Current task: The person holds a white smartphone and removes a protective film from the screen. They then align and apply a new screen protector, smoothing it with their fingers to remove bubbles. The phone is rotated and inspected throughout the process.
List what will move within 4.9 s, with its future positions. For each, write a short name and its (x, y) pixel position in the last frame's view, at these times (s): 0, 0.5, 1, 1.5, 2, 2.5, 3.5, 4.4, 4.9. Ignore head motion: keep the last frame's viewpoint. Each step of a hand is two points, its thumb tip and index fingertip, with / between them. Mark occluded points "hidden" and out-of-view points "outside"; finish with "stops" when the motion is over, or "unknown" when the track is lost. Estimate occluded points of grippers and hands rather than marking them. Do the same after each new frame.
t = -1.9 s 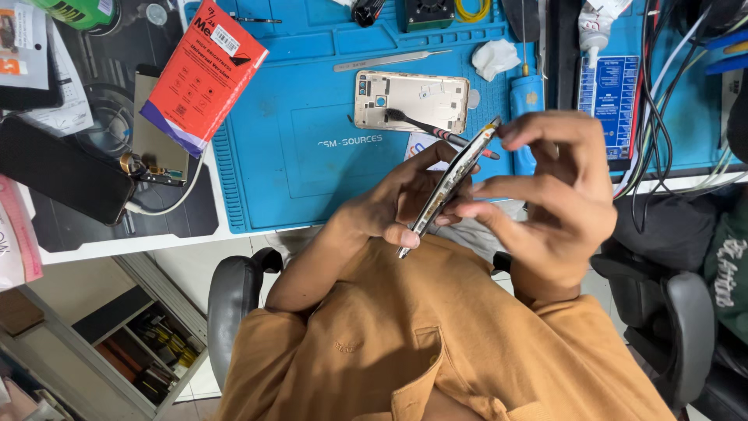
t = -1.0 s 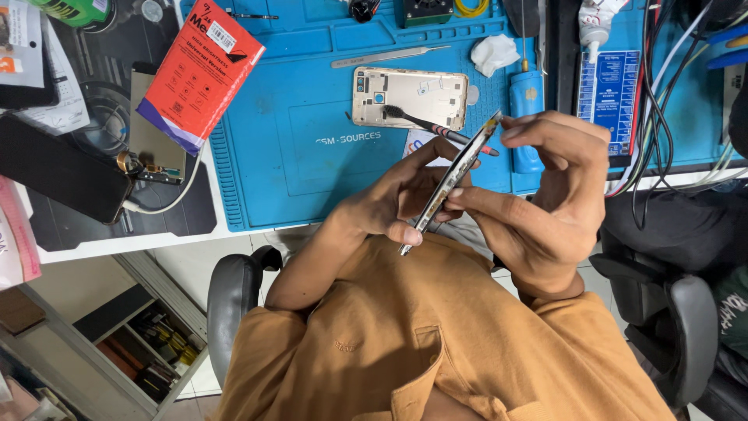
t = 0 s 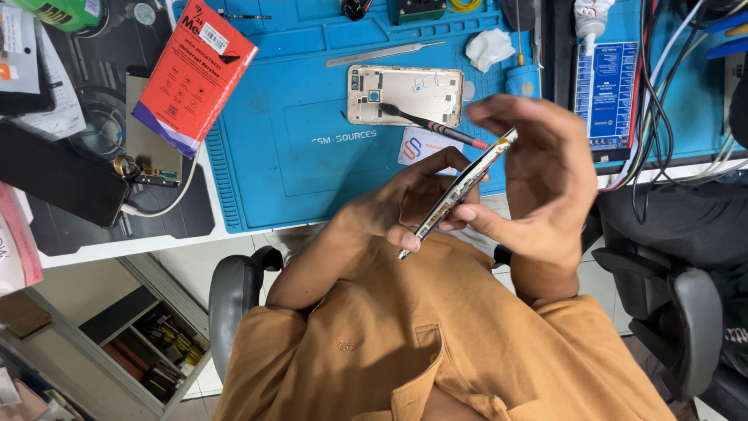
white smartphone without back cover: (458, 193) (453, 201) (452, 219) (436, 233) (435, 225) (438, 215) (440, 206) (439, 203) (440, 197)
left hand: (415, 244)/(469, 183) (409, 244)/(481, 179) (423, 256)/(467, 184) (402, 262)/(455, 203) (398, 252)/(454, 203) (396, 240)/(460, 205) (396, 226)/(460, 211) (392, 222)/(469, 199) (396, 216)/(466, 197)
right hand: (457, 206)/(519, 111) (459, 204)/(467, 144) (467, 227)/(468, 183) (474, 262)/(452, 213) (463, 244)/(452, 197) (466, 221)/(454, 174) (461, 204)/(448, 132) (466, 200)/(451, 137) (467, 192)/(447, 112)

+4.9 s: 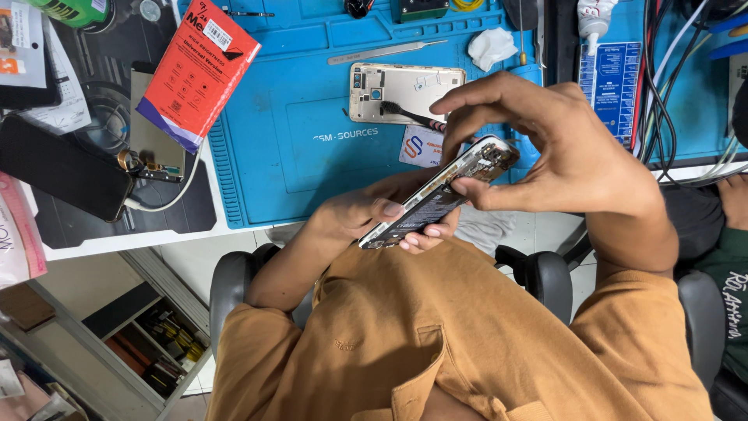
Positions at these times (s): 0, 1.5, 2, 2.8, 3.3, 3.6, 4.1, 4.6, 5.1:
right hand: (466, 188)/(446, 107) (450, 183)/(448, 129) (458, 188)/(441, 126) (462, 186)/(448, 146) (463, 184)/(439, 124) (467, 188)/(438, 127) (464, 180)/(445, 127) (460, 194)/(448, 132) (465, 191)/(461, 139)

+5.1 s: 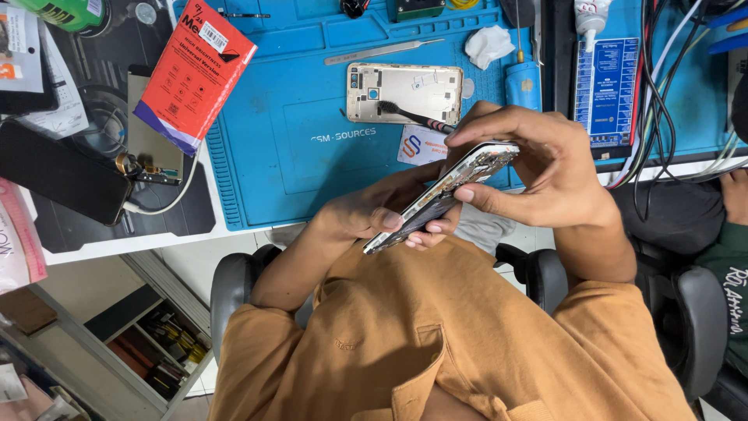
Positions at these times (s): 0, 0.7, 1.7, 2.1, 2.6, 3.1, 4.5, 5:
left hand: (394, 221)/(471, 182) (399, 230)/(462, 194) (392, 231)/(468, 200) (388, 228)/(471, 186) (391, 226)/(471, 195) (391, 225)/(471, 198) (379, 215)/(468, 175) (387, 215)/(469, 172)
right hand: (464, 191)/(459, 139) (466, 196)/(458, 164) (461, 202)/(464, 175) (458, 200)/(453, 172) (457, 195)/(455, 158) (459, 194)/(455, 151) (454, 179)/(485, 47) (449, 172)/(472, 65)

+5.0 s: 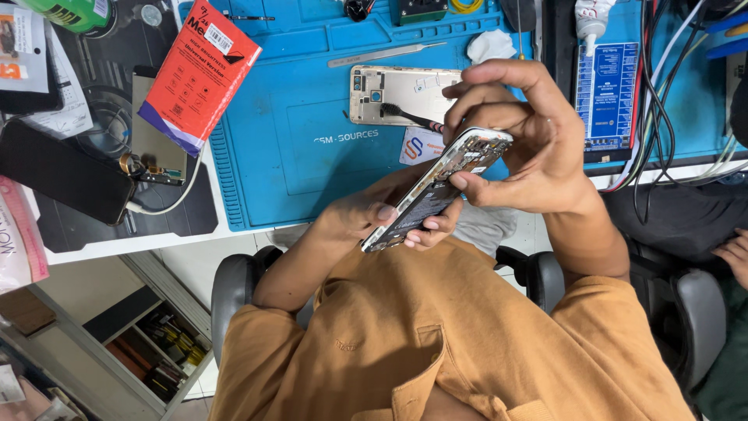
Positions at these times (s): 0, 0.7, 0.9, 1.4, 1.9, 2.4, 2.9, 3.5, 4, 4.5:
white smartphone without back cover: (436, 189) (438, 183) (442, 155) (440, 142) (439, 141) (438, 142) (432, 135) (428, 135) (430, 135) (414, 121)
left hand: (388, 216)/(470, 173) (403, 230)/(464, 160) (446, 216)/(426, 136) (464, 204)/(409, 120) (464, 201)/(406, 124) (464, 200)/(407, 118) (462, 185)/(404, 121) (458, 184)/(400, 116) (460, 183)/(403, 115) (450, 161)/(388, 107)
right hand: (450, 173)/(473, 67) (452, 183)/(459, 57) (461, 181)/(487, 46) (469, 172)/(479, 136) (475, 167)/(474, 141) (473, 166)/(471, 143) (468, 159)/(466, 135) (464, 156)/(460, 134) (465, 156)/(459, 134) (453, 136)/(446, 111)

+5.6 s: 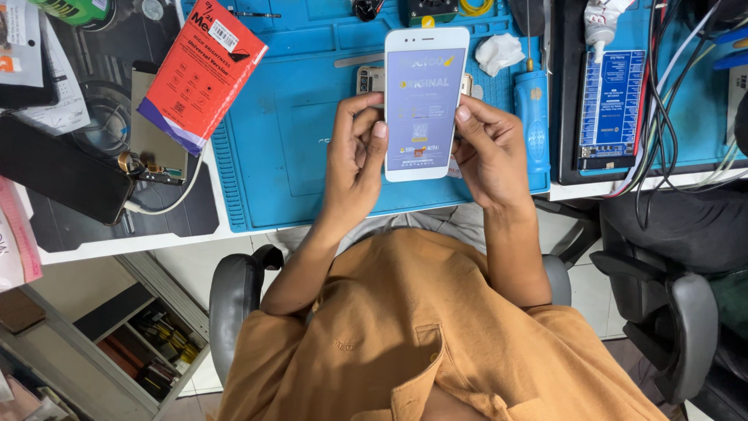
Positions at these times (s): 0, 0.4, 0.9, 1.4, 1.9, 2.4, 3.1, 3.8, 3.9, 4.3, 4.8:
white smartphone without back cover: (423, 105) (415, 101) (401, 100) (395, 102) (403, 107) (414, 115) (412, 118) (417, 112) (418, 109) (406, 95) (406, 88)
left hand: (384, 125)/(384, 98) (377, 123)/(397, 112) (363, 124)/(383, 115) (354, 120)/(385, 92) (371, 140)/(394, 96) (394, 151)/(399, 107) (390, 159)/(409, 113) (390, 152)/(401, 103) (389, 151)/(406, 103) (359, 117)/(418, 90) (357, 108)/(423, 87)
right hand: (463, 112)/(444, 92) (455, 107)/(440, 89) (439, 117)/(428, 81) (443, 119)/(432, 68) (382, 114)/(435, 11) (378, 112)/(413, 40) (376, 126)/(416, 48) (370, 110)/(413, 39) (370, 105)/(413, 32) (421, 127)/(464, 25) (421, 183)/(469, 79)

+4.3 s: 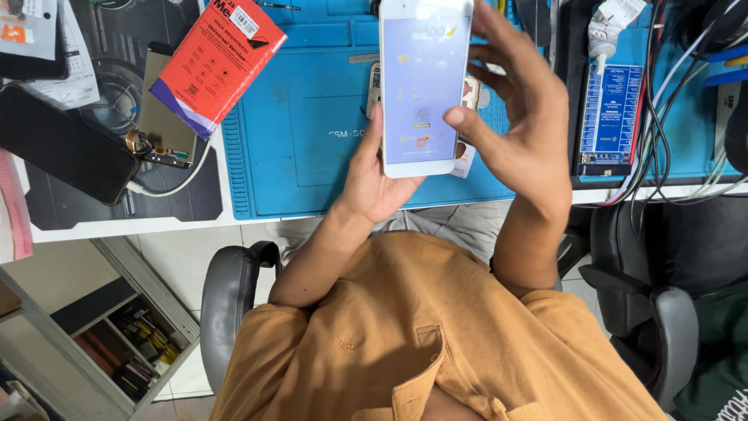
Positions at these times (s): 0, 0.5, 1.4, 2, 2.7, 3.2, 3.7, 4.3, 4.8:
white smartphone without back cover: (423, 87) (424, 80) (425, 80) (425, 75) (424, 78) (420, 81) (417, 84) (420, 94) (422, 102)
right hand: (441, 114)/(489, 18) (431, 175)/(485, 74) (432, 169)/(479, 72) (425, 162)/(487, 71) (420, 160)/(477, 69) (415, 165)/(466, 77) (421, 162)/(463, 81) (427, 168)/(461, 94) (423, 174)/(462, 98)

